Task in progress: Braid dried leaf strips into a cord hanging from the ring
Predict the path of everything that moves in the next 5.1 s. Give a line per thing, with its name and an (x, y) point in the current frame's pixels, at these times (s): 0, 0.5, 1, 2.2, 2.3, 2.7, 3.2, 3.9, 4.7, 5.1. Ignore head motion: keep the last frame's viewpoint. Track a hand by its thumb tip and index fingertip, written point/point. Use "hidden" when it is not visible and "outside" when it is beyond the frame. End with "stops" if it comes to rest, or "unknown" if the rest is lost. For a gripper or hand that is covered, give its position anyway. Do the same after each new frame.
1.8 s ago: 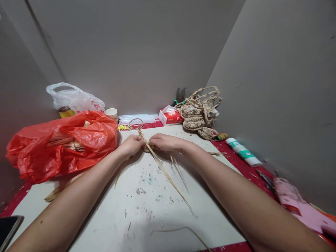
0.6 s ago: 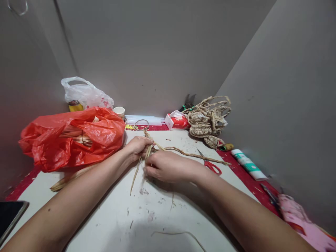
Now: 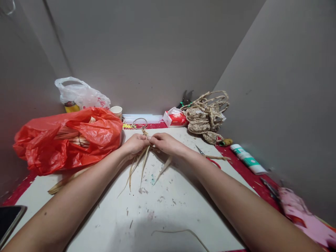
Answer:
left hand: (155, 141)/(150, 145) (151, 145)/(149, 147) (156, 156)/(151, 157) (150, 143)/(147, 146) (151, 143)/(147, 146) (151, 144)/(144, 145) (152, 144)/(148, 146) (152, 146)/(147, 148) (148, 155)/(147, 155) (145, 140)/(142, 146)

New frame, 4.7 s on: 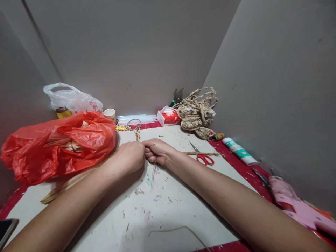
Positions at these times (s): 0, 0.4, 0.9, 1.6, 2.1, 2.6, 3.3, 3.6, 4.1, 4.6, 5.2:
braid of dried leaf strips: (138, 137) (138, 139) (140, 140) (140, 140) (140, 141) (139, 143) (137, 145) (135, 146) (136, 138) (141, 137) (140, 140)
thin dried leaf strip: (183, 227) (183, 227) (183, 227) (183, 227) (183, 227) (183, 227) (167, 196) (159, 181) (154, 177) (151, 180) (150, 177)
left hand: (142, 156)/(141, 156) (138, 142)/(136, 147) (144, 148)/(140, 151) (144, 150)/(137, 151) (145, 151)/(142, 154) unknown
right hand: (139, 146)/(149, 146) (140, 146)/(142, 148) (144, 151)/(147, 156) (143, 156)/(144, 158) (137, 200)/(144, 201) (141, 181)/(145, 185) (155, 176)/(150, 169) (142, 162)/(147, 166) (138, 143)/(141, 149) (138, 144)/(145, 150) (135, 148)/(139, 150)

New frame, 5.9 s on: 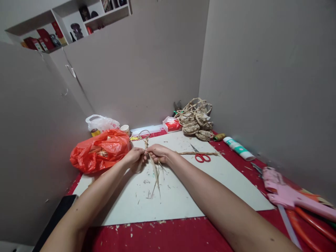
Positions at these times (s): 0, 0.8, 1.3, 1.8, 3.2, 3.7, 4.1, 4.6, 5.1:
braid of dried leaf strips: (146, 146) (145, 148) (143, 148) (141, 147) (137, 147) (143, 148) stops
thin dried leaf strip: (158, 175) (157, 176) (155, 183) (154, 177) (147, 177) (154, 178) (152, 178) (153, 178) (150, 182)
left hand: (146, 150)/(146, 154) (147, 152)/(145, 156) (146, 151)/(141, 156) (145, 151)/(143, 155) (149, 161)/(146, 165) (148, 153)/(147, 157) (145, 152)/(145, 155) (145, 153)/(145, 153) (143, 151)/(142, 152)
right hand: (145, 152)/(148, 153) (150, 154)/(152, 158) (145, 158)/(147, 163) (143, 148)/(149, 155) unknown

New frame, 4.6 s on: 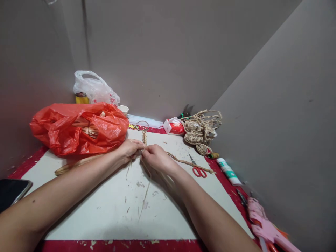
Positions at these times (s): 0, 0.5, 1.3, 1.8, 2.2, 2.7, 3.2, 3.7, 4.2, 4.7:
thin dried leaf strip: (150, 182) (148, 187) (154, 166) (156, 169) (156, 167) (153, 171) (159, 171) (154, 167) (152, 168) hidden
left hand: (145, 147)/(145, 148) (145, 145)/(144, 146) (145, 147)/(144, 147) (146, 146)/(147, 145) (148, 145)/(146, 147) (147, 144)/(148, 144) (149, 149)/(148, 150) (148, 149)/(149, 151) (144, 156)/(143, 155) (149, 146)/(149, 152)
right hand: (144, 152)/(142, 158) (141, 169)/(149, 177) (149, 148)/(151, 149) (147, 150)/(153, 153) (147, 147)/(149, 149) (145, 148)/(144, 149) (146, 148)/(148, 154) (148, 149)/(150, 153) stops

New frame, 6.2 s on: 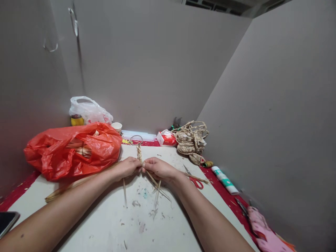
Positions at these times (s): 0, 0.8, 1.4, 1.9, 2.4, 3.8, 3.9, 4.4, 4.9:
left hand: (143, 164)/(143, 171) (144, 166)/(139, 171) (144, 168)/(137, 171) (143, 169)/(137, 170) (144, 166)/(141, 169) (152, 188)/(147, 194) (146, 170)/(144, 176) (143, 166)/(144, 173) (146, 167)/(142, 171)
right hand: (141, 166)/(145, 172) (144, 167)/(148, 171) (143, 170)/(144, 173) (142, 173)/(142, 174) (142, 157)/(145, 169) (142, 166)/(145, 169) (144, 165)/(147, 168) (143, 169)/(146, 173) (143, 171)/(149, 175)

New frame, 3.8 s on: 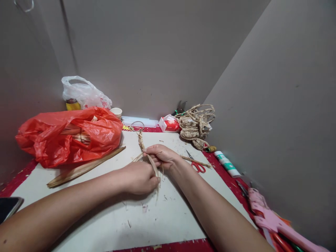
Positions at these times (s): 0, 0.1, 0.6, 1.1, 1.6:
left hand: (154, 173)/(149, 179) (148, 156)/(145, 161) (145, 152)/(146, 158) stops
right hand: (143, 152)/(147, 155) (145, 151)/(148, 154) (145, 155)/(147, 159) (144, 157)/(150, 160) (151, 154)/(152, 160)

